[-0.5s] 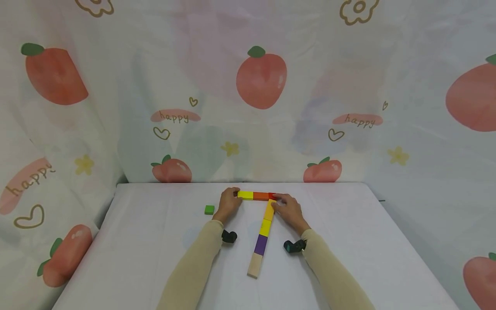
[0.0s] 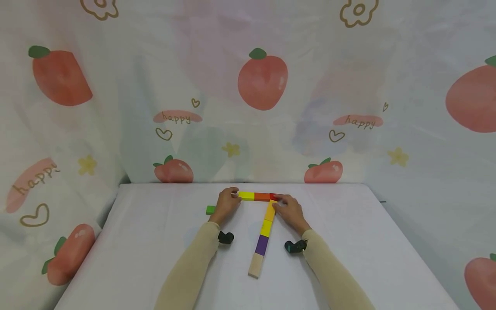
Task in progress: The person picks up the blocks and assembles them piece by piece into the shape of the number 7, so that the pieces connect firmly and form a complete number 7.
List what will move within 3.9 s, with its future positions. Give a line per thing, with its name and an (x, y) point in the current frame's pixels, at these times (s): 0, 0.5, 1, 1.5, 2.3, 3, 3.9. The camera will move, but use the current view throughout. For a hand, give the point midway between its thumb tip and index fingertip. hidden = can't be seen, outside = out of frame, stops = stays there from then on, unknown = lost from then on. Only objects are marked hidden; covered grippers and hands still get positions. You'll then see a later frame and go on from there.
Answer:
left hand: (249, 194) (245, 191) (238, 192) (229, 196) (216, 201) (216, 209) (217, 210)

